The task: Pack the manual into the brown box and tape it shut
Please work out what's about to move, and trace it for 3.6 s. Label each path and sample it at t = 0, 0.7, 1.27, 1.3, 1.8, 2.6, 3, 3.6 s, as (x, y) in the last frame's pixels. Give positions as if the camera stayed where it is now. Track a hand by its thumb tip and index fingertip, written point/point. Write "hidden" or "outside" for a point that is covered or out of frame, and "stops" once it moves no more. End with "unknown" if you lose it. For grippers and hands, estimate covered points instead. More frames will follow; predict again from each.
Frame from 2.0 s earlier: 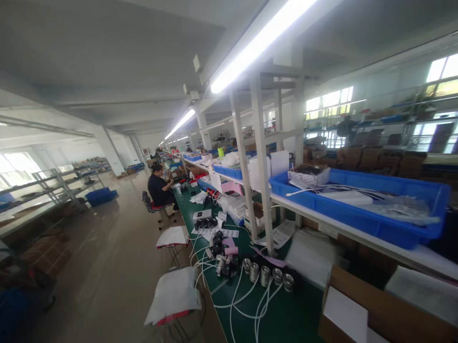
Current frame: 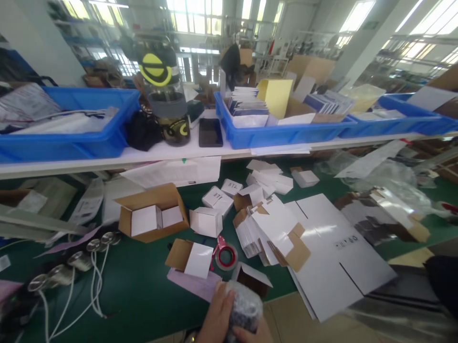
bubble-wrapped dark part: (243, 311) (250, 284) (255, 289) (254, 288) hidden hidden hidden hidden
small white box: (252, 280) (250, 276) (252, 290) (252, 290) (249, 290) (248, 291) (244, 283) (160, 212)
left hand: (231, 290)/(233, 289) (232, 287)/(237, 281) (241, 307)/(250, 293) (242, 309)/(252, 295) (235, 296)/(243, 292) (244, 302)/(249, 275) (240, 303)/(240, 277) (127, 230)/(119, 226)
right hand: (234, 325)/(238, 300) (265, 296)/(253, 275) (264, 288)/(261, 276) (261, 287)/(258, 275) (259, 306)/(250, 289) (250, 300)/(250, 276) unknown

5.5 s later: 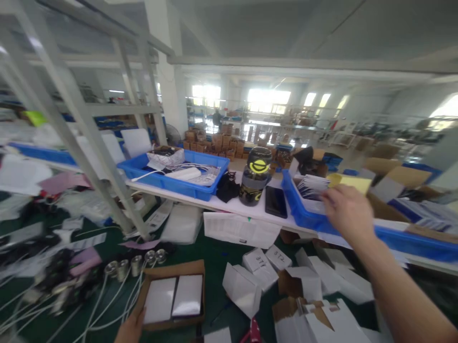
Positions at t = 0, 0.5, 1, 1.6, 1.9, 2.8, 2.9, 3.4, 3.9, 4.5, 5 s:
brown cardboard box: (172, 296) (172, 294) (168, 286) (167, 286) (166, 286) (174, 290) (171, 288) (173, 291) (169, 300) (166, 300) (161, 312)
blue manual: hidden (210, 320) (156, 320) (168, 280) (166, 285) (164, 284) (161, 292) (161, 292) (161, 292) (161, 292) hidden
left hand: (158, 287)/(153, 281) (144, 298)/(146, 288) (165, 315)/(173, 314) (144, 291)/(134, 300) (142, 296)/(152, 294) (143, 325)/(149, 326) (136, 311)/(136, 318) (155, 316)/(164, 292) (137, 312)/(159, 305) (139, 293)/(148, 265) (133, 337)/(164, 292)
right hand: (322, 194)/(322, 201) (231, 292)/(235, 294) (181, 315)/(182, 316) (175, 288)/(181, 287) (176, 296)/(175, 299) (178, 289)/(179, 300) (191, 290)/(190, 308) (193, 294)/(201, 276) (195, 301)/(204, 282) (190, 297)/(184, 280) (166, 340)/(176, 301)

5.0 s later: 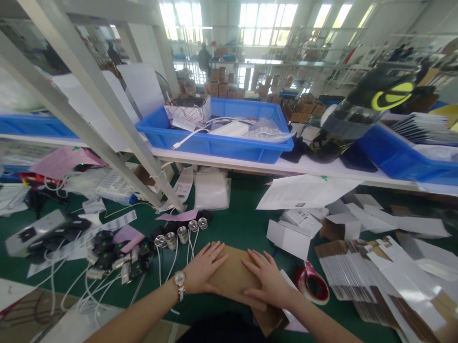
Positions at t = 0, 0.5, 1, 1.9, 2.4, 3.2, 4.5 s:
brown cardboard box: (233, 273) (234, 267) (236, 268) (237, 267) (235, 267) (240, 268) (222, 265)
small white box with open brown flap: (276, 310) (276, 310) (276, 310) (276, 310) (276, 310) (276, 310) (277, 277)
left hand: (218, 298)/(230, 258) (222, 288)/(237, 255) (220, 289)/(237, 256) (231, 288)/(235, 252) (217, 287)/(234, 260) (225, 287)/(240, 256) (217, 283)/(212, 256)
right hand: (248, 293)/(242, 262) (248, 304)/(236, 258) (245, 299)/(234, 266) (241, 291)/(234, 262) (245, 290)/(233, 263) (248, 291)/(240, 264) (299, 279)/(298, 262)

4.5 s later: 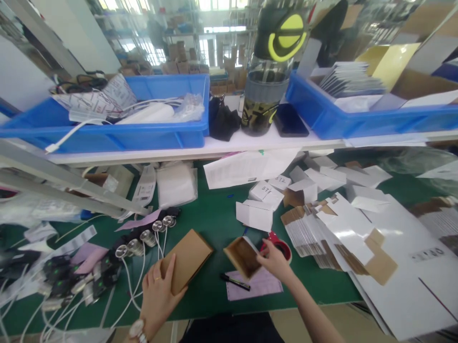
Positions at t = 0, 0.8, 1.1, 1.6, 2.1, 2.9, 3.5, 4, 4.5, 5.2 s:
brown cardboard box: (185, 262) (188, 265) (190, 266) (188, 278) (189, 285) (180, 287) stops
small white box with open brown flap: (244, 256) (229, 196) stops
red tape dispenser: (278, 250) (278, 250) (278, 250) (278, 250) (272, 249) (246, 283) (206, 337) (213, 302) (207, 302) (235, 292)
black marker: (235, 281) (237, 284) (231, 261) (224, 212) stops
pink paper slip: (254, 284) (254, 284) (254, 284) (251, 275) (237, 244) stops
left hand: (180, 281)/(172, 256) (189, 285)/(174, 263) (190, 284)/(174, 263) (191, 305)/(172, 279) (183, 305)/(176, 285) (194, 314)/(200, 290) (178, 314)/(180, 327) (169, 280)/(173, 290) (173, 281)/(175, 296) (153, 274)/(149, 295)
right hand: (259, 255)/(260, 239) (257, 297)/(240, 287) (247, 263)/(238, 253) (245, 292)/(237, 276) (263, 247)/(274, 251) unknown

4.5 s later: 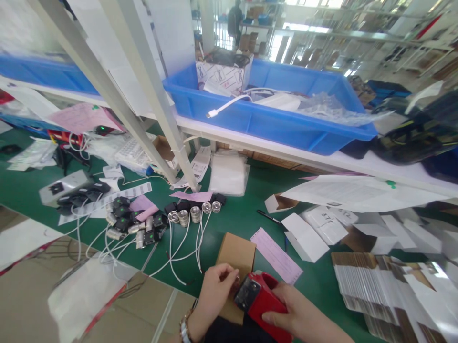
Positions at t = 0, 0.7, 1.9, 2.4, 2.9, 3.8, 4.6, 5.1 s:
brown cardboard box: (233, 274) (233, 274) (233, 274) (236, 274) (240, 271) (244, 271) (227, 269) (254, 282)
red tape dispenser: (263, 305) (285, 307) (273, 298) (280, 303) (285, 304) (275, 297) (247, 280) (256, 291)
left hand: (241, 269)/(237, 284) (216, 251)/(206, 267) (219, 253)/(215, 265) (248, 291)/(244, 255) (257, 288)/(267, 263) (259, 303)/(266, 266) (217, 243)/(223, 255) (237, 252)/(236, 243)
right hand: (262, 321)/(273, 323) (278, 304)/(292, 319) (268, 293)/(280, 306) (274, 297)/(287, 311) (284, 298)/(296, 311) (277, 292)/(282, 300) (249, 277)/(256, 282) (253, 278)/(259, 283)

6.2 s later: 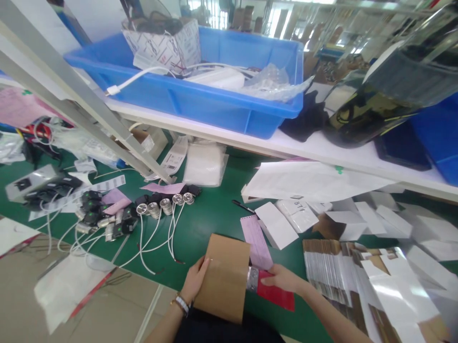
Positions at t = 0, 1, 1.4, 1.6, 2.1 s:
brown cardboard box: (223, 277) (190, 271) (209, 279) (216, 273) (214, 272)
red tape dispenser: (270, 288) (240, 290) (241, 290) (224, 282) (258, 291)
left hand: (207, 259)/(211, 258) (183, 247)/(189, 242) (194, 247)/(202, 252) (204, 249)/(204, 241) (205, 248)/(206, 245)
right hand: (264, 282)/(267, 289) (233, 281)/(240, 290) (233, 281)/(240, 290) (219, 270)/(228, 275) (254, 285)/(257, 291)

